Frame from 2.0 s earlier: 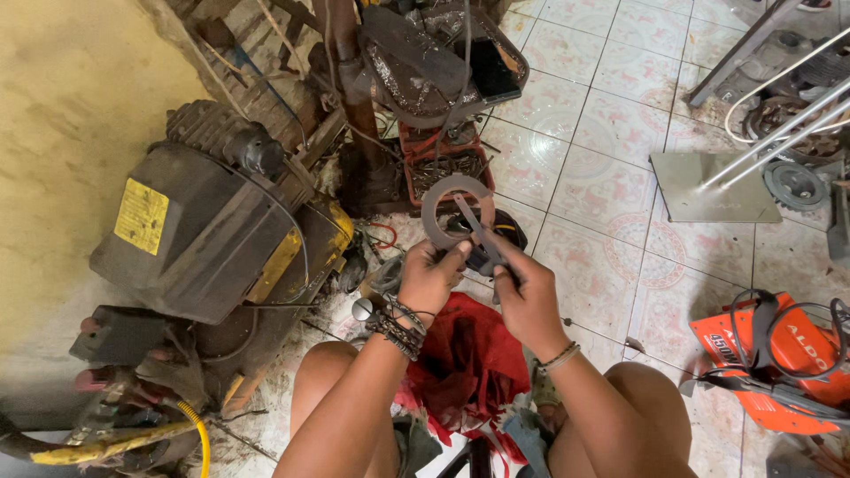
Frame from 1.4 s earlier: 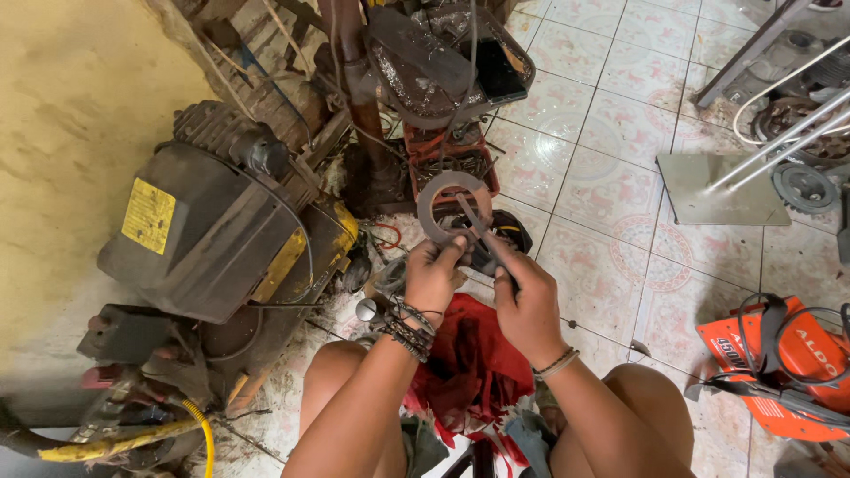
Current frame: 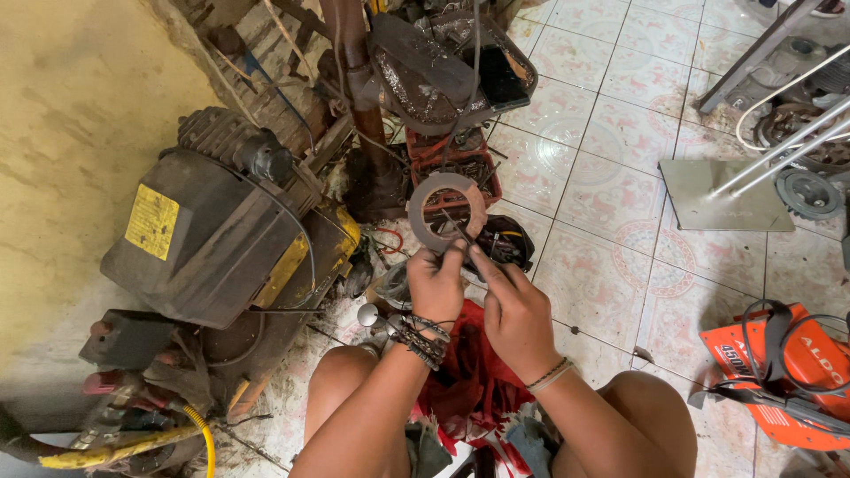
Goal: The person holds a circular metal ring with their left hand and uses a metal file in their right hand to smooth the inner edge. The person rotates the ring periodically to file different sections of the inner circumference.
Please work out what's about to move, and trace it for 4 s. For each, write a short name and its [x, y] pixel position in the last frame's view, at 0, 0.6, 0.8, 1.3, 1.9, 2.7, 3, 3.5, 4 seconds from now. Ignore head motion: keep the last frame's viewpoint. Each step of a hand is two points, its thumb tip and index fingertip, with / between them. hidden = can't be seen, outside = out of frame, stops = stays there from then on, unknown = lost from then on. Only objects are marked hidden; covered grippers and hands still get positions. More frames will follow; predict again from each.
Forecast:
flat metal ring: [446, 211] [444, 211] [452, 220] [435, 210] [435, 212] [430, 210] [434, 211] [435, 211] [423, 209]
left hand: [457, 245]/[464, 269] [454, 248]/[461, 270] [461, 253]/[464, 287] [449, 242]/[457, 256] [446, 247]/[455, 269] [444, 242]/[452, 257] [440, 244]/[451, 265] [446, 241]/[456, 255] [438, 236]/[447, 251]

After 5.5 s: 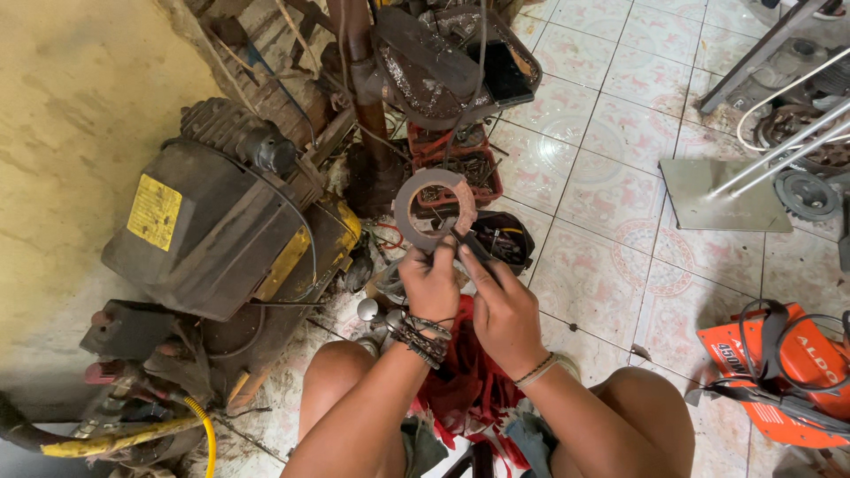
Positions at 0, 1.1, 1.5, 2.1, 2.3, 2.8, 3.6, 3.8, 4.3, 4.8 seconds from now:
left hand: [446, 240]/[457, 249] [456, 243]/[466, 257] [456, 242]/[468, 256] [447, 237]/[457, 246] [456, 245]/[465, 260] [441, 238]/[453, 257] [446, 242]/[456, 261] [455, 243]/[464, 266] [453, 245]/[464, 259] [446, 244]/[456, 257]

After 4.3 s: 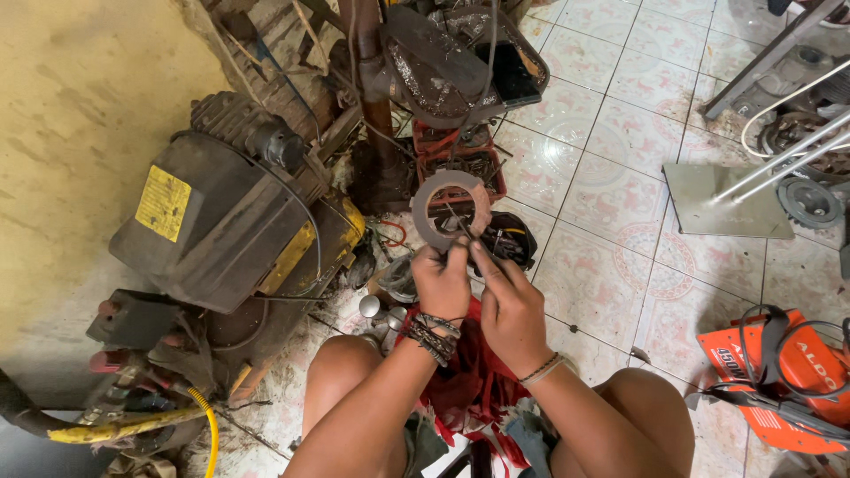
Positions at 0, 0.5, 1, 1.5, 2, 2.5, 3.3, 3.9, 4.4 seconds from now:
flat metal ring: [450, 210] [442, 206] [461, 212] [441, 205] [456, 211] [447, 207] [433, 204] [448, 209] [426, 203]
left hand: [459, 242]/[470, 257] [452, 241]/[462, 254] [468, 244]/[477, 255] [451, 236]/[464, 249] [466, 244]/[475, 262] [454, 236]/[464, 259] [441, 234]/[453, 250] [454, 238]/[465, 251] [434, 228]/[444, 243]

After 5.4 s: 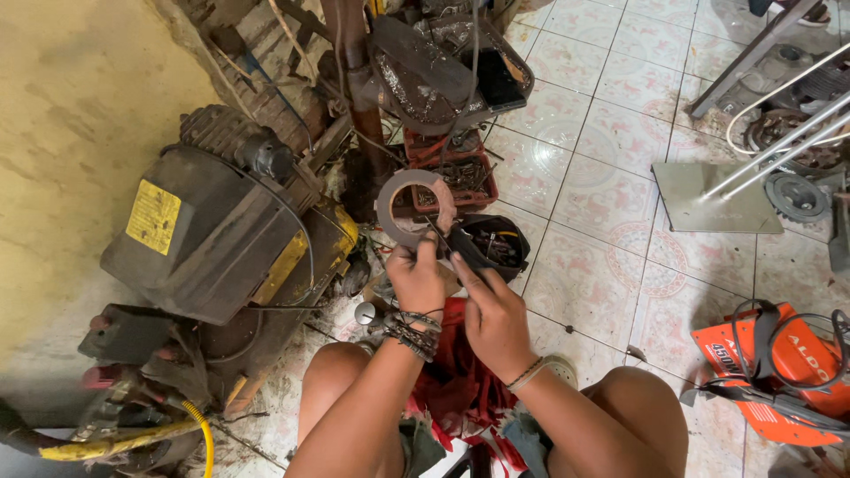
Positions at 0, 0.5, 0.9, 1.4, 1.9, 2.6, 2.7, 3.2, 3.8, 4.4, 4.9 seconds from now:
flat metal ring: [416, 208] [439, 215] [440, 216] [433, 214] [424, 210] [436, 205] [438, 205] [439, 206] [435, 212] [440, 218] [447, 222]
left hand: [426, 238]/[436, 248] [444, 245]/[456, 258] [448, 248]/[458, 257] [441, 243]/[450, 259] [434, 240]/[444, 251] [445, 230]/[456, 239] [445, 231]/[456, 240] [448, 234]/[459, 242] [447, 242]/[458, 254] [444, 247]/[455, 259] [450, 249]/[460, 267]
right hand: [476, 287]/[451, 254] [485, 281]/[462, 247] [483, 281]/[461, 247] [480, 284]/[460, 253] [479, 286]/[458, 253] [495, 282]/[476, 246] [494, 282]/[475, 245] [491, 284]/[471, 247] [487, 285]/[468, 248] [480, 287]/[464, 247] [485, 279]/[463, 238]

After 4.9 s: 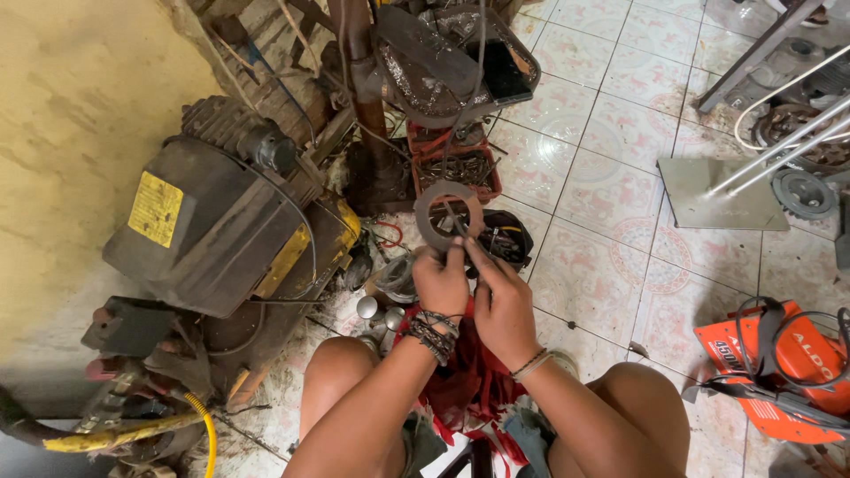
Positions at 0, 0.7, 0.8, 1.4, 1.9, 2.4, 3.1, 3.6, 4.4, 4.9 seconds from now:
flat metal ring: [449, 216] [455, 219] [453, 218] [439, 213] [444, 214] [432, 210] [421, 207] [443, 211] stops
left hand: [452, 244]/[462, 262] [454, 242]/[464, 267] [458, 246]/[466, 266] [444, 240]/[455, 265] [441, 238]/[457, 263] [440, 237]/[453, 251] [429, 233]/[439, 243] [447, 237]/[460, 261] [453, 240]/[461, 249] [444, 235]/[457, 247]

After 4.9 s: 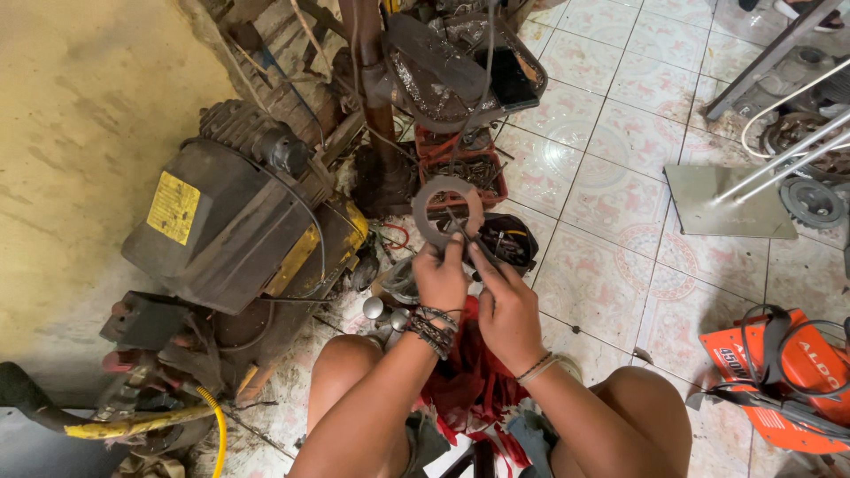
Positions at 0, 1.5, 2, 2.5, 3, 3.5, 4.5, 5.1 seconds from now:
flat metal ring: [448, 212] [462, 220] [444, 212] [418, 200] [443, 195] [448, 196] [447, 198] [437, 199]
flat metal file: [473, 246] [478, 243] [472, 243] [469, 253] [490, 247] [490, 243] [482, 244] [469, 245]
left hand: [451, 235]/[463, 248] [460, 247]/[472, 263] [445, 236]/[456, 255] [424, 224]/[438, 233] [443, 217]/[459, 225] [450, 220]/[463, 231] [451, 225]/[471, 239] [446, 224]/[467, 233]
right hand: [493, 283]/[471, 244] [496, 278]/[475, 240] [489, 284]/[468, 245] [493, 294]/[471, 253] [504, 279]/[491, 237] [503, 280]/[492, 239] [503, 282]/[484, 242] [492, 280]/[464, 250]

